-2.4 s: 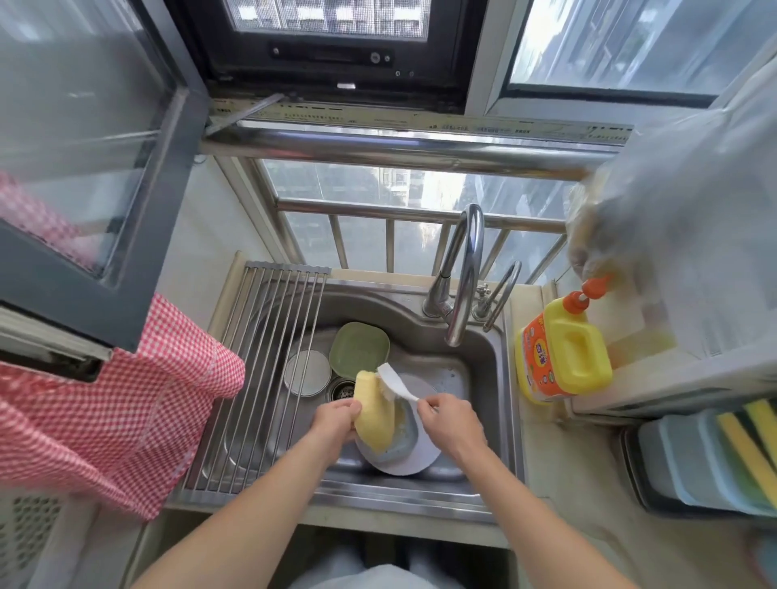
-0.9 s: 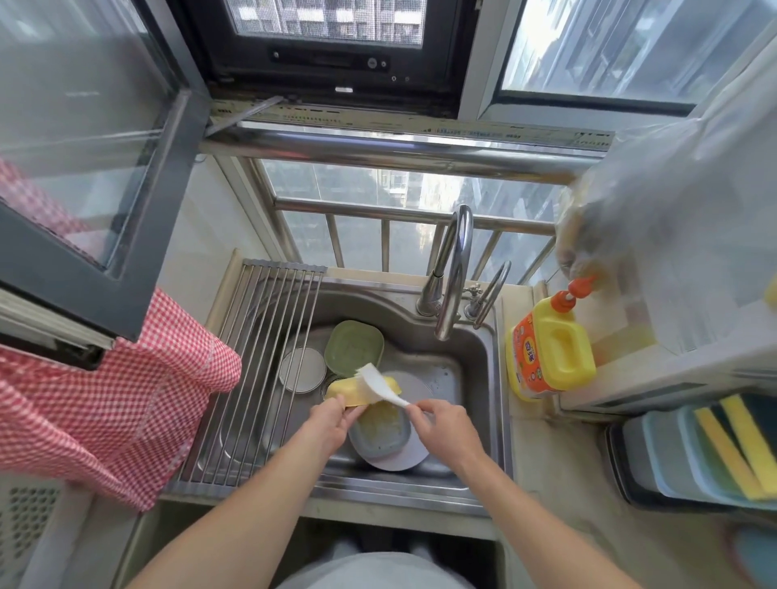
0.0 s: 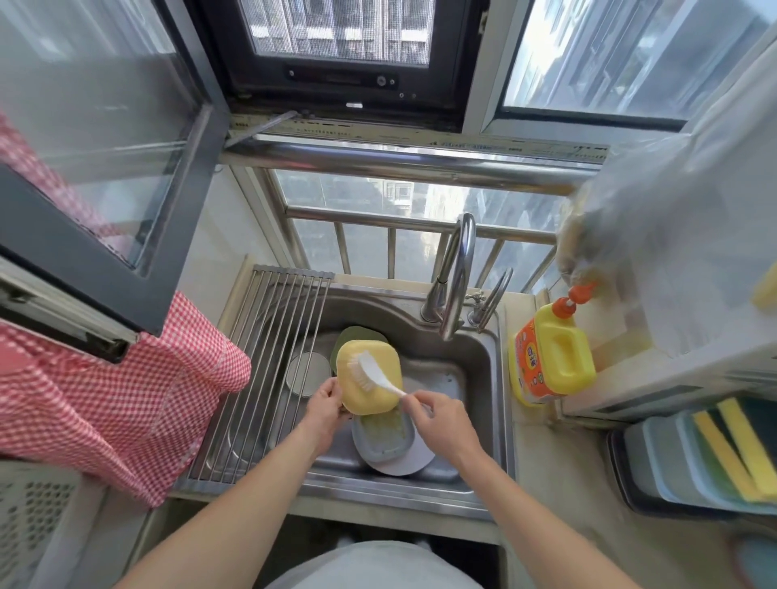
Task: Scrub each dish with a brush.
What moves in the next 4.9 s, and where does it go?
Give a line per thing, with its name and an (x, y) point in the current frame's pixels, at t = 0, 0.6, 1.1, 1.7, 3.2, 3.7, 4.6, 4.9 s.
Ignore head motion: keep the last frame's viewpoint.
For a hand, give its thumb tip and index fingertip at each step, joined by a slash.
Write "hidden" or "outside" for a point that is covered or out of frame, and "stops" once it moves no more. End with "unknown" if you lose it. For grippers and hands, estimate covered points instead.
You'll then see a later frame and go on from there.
white dish brush: (385, 381) (414, 365) (401, 363) (381, 372) (390, 366) (393, 374) (397, 424) (401, 425)
yellow square dish: (369, 376) (371, 388) (384, 405) (362, 405) (377, 409) (365, 406) (354, 366) (359, 354)
left hand: (343, 385)/(355, 387) (351, 403)/(359, 394) (365, 415)/(363, 389) (364, 408)/(359, 390) (372, 409)/(371, 401) (357, 407)/(345, 402) (352, 387)/(360, 395) (357, 379)/(364, 380)
right hand: (409, 395)/(403, 407) (406, 386)/(411, 396) (402, 393)/(404, 383) (408, 388)/(397, 377) (399, 382)/(398, 377) (409, 384)/(405, 382) (415, 432)/(416, 439) (415, 432)/(419, 440)

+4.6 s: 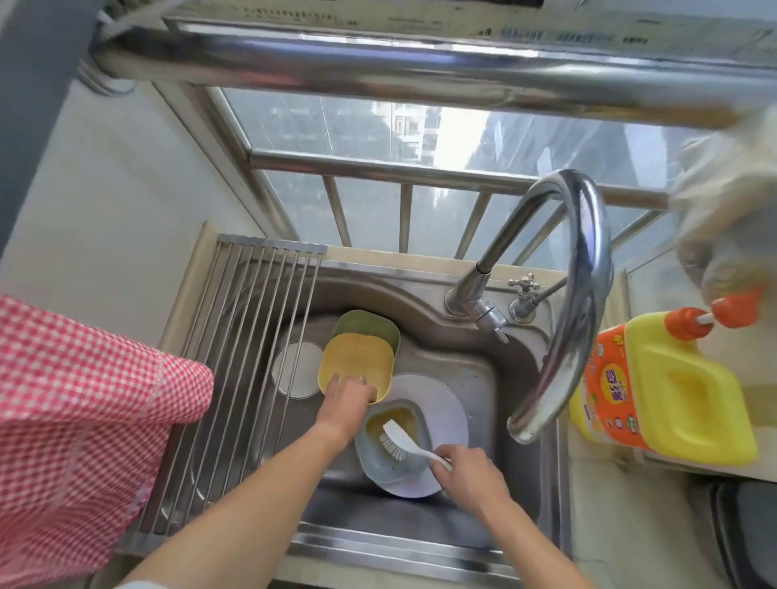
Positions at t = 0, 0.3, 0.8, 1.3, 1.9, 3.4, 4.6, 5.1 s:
white dish brush: (410, 446) (416, 444) (416, 430) (409, 465) (417, 434) (418, 433) (401, 455) (402, 456)
yellow square dish: (356, 366) (362, 347) stops
left hand: (353, 396)/(363, 404) (359, 382)/(369, 381) (369, 466)/(368, 467) (349, 453)/(355, 452) (359, 454)/(362, 452) (363, 459)/(364, 452) stops
right hand: (435, 460)/(435, 465) (435, 458)/(438, 462) (435, 445)/(440, 451) (436, 472)/(435, 474) (440, 451)/(439, 455) (438, 454)/(439, 465) (422, 472)/(422, 483) (424, 474)/(423, 482)

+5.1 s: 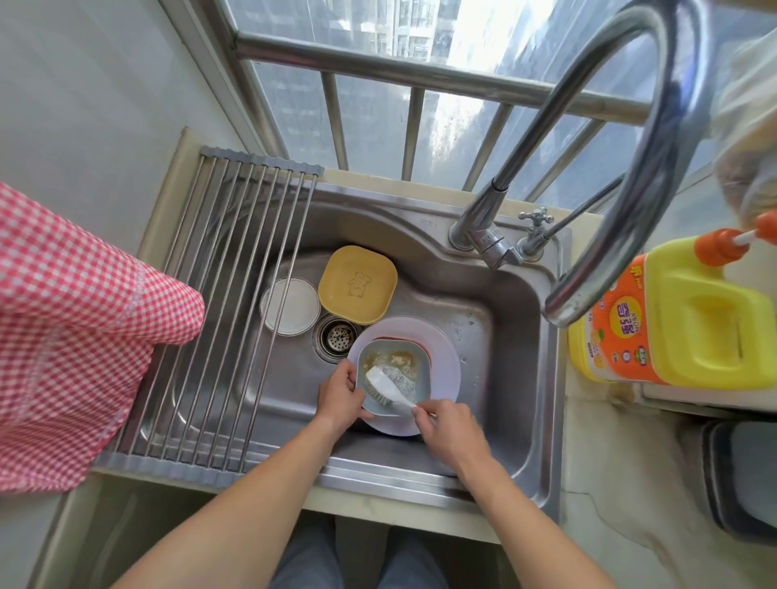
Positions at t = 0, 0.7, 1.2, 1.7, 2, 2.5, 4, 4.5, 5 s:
white dish brush: (393, 392) (389, 394) (391, 392) (397, 389) (416, 375) (413, 374) (418, 386) (421, 377) (414, 351)
blue-gray square dish: (393, 378) (391, 376) (391, 375) (392, 374) (392, 372) (392, 372) (389, 377) (396, 384) (377, 374)
left hand: (355, 397)/(354, 386) (355, 394)/(354, 384) (355, 390)/(355, 383) (354, 389)/(355, 380) (351, 388)/(353, 379) (348, 389)/(356, 377) (349, 394)/(356, 371) (366, 406)/(373, 417) (360, 379)/(367, 377)
right hand: (416, 410)/(414, 419) (420, 405)/(424, 414) (424, 400)/(425, 406) (426, 402)/(425, 407) (439, 396)/(439, 398) (437, 392)/(437, 396) (450, 400)/(449, 410) (446, 397)/(443, 411) (442, 389)/(430, 400)

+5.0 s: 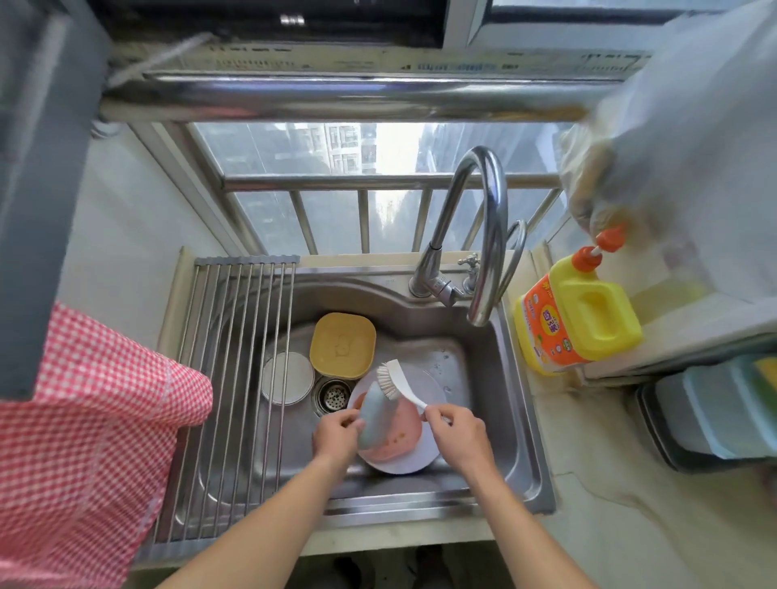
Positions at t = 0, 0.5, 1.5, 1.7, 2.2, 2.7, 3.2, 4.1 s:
white dish brush: (403, 386) (411, 384) (395, 389) (406, 381) (392, 378) (385, 375) (381, 373) (404, 378)
blue-gray square dish: (376, 415) (377, 418) (370, 395) (378, 403) (372, 411) (373, 418) (373, 409) (354, 386)
left hand: (363, 423)/(369, 420) (356, 425)/(364, 422) (356, 419)/(362, 409) (365, 413)/(371, 403) (358, 435)/(369, 406) (345, 442)/(364, 417) (347, 436)/(361, 410) (344, 408)/(340, 387)
right hand: (433, 411)/(425, 425) (437, 402)/(431, 418) (432, 405)/(423, 420) (440, 398)/(436, 417) (429, 389)/(419, 399) (430, 382)/(421, 400) (424, 381)/(417, 398) (439, 393)/(432, 409)

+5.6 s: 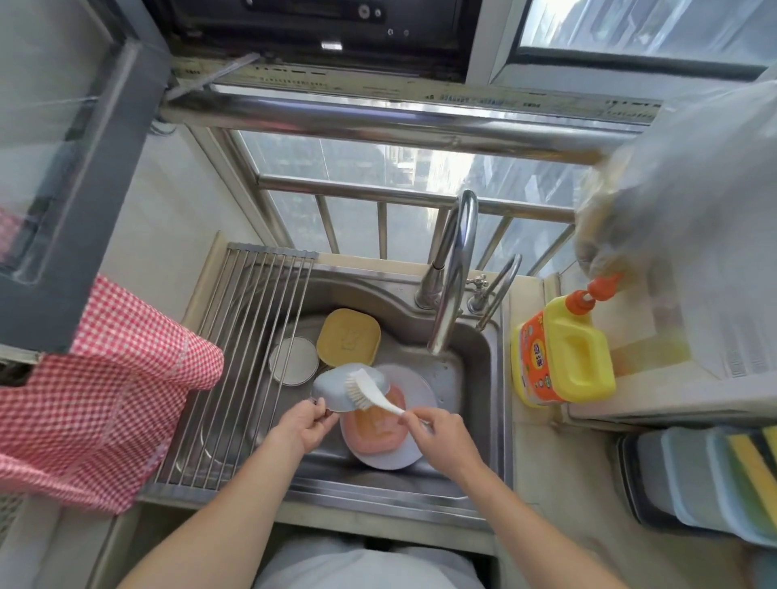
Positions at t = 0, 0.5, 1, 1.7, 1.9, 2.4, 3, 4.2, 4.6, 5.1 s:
white dish brush: (376, 396) (396, 382) (379, 380) (379, 394) (394, 385) (378, 382) (375, 381) (402, 376) (392, 394) (390, 397)
blue-gray square dish: (348, 387) (354, 408) (363, 414) (360, 427) (356, 411) (357, 406) (360, 410) (349, 369) (335, 366) (348, 336)
left hand: (326, 408)/(329, 396) (324, 418)/(340, 411) (361, 443)/(368, 417) (357, 417)/(353, 407) (359, 417)/(351, 404) (357, 411)/(351, 398) (355, 404)/(349, 394) (342, 362)/(337, 359) (363, 375)/(365, 381) (374, 353)/(381, 352)
right hand: (408, 415)/(400, 423) (419, 398)/(409, 412) (379, 398)/(381, 405) (400, 411)/(391, 418) (416, 405)/(406, 416) (409, 396)/(400, 407) (401, 397)/(392, 402) (416, 394)/(414, 409) (410, 410)/(412, 422) (405, 414)/(403, 418)

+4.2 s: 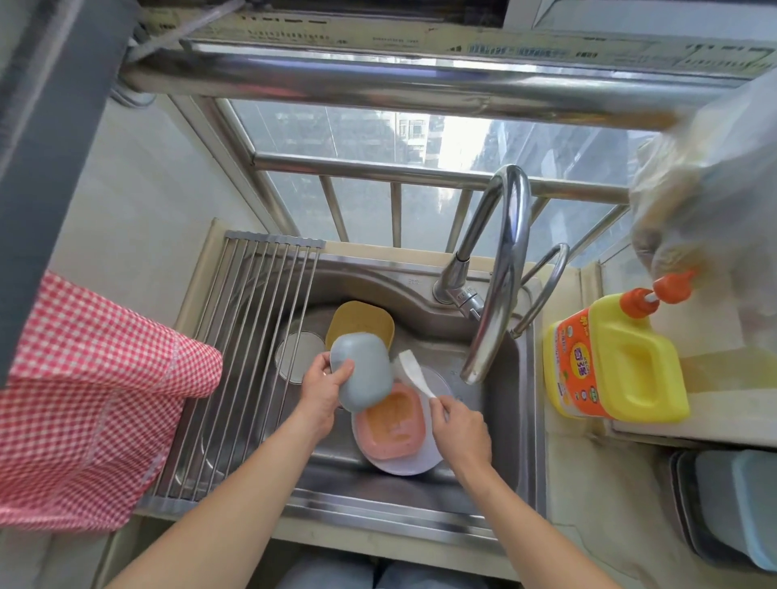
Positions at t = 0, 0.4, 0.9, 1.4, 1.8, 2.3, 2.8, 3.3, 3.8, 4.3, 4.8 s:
white dish brush: (419, 379) (408, 397) (406, 401) (404, 426) (386, 416) (409, 406) (417, 415) (399, 413) (389, 438) (395, 425) (407, 412)
blue-gray square dish: (361, 370) (345, 366) (359, 331) stops
left hand: (352, 364)/(346, 361) (376, 376)/(378, 384) (388, 350)/(395, 349) (369, 443)/(361, 439) (362, 436)/(369, 432) (356, 438)/(363, 430) (351, 434)/(360, 431) (351, 435)/(364, 419) (353, 431)/(367, 418) (351, 430)/(365, 414) (376, 450)/(389, 442)
right hand: (435, 400)/(433, 416) (429, 416)/(430, 429) (423, 421)/(420, 423) (424, 440)/(433, 452) (406, 436)/(406, 439) (427, 424)/(430, 428) (439, 429)/(443, 435) (419, 428)/(420, 426) (412, 446)/(428, 450) (416, 439)/(436, 450) (426, 426)/(441, 440)

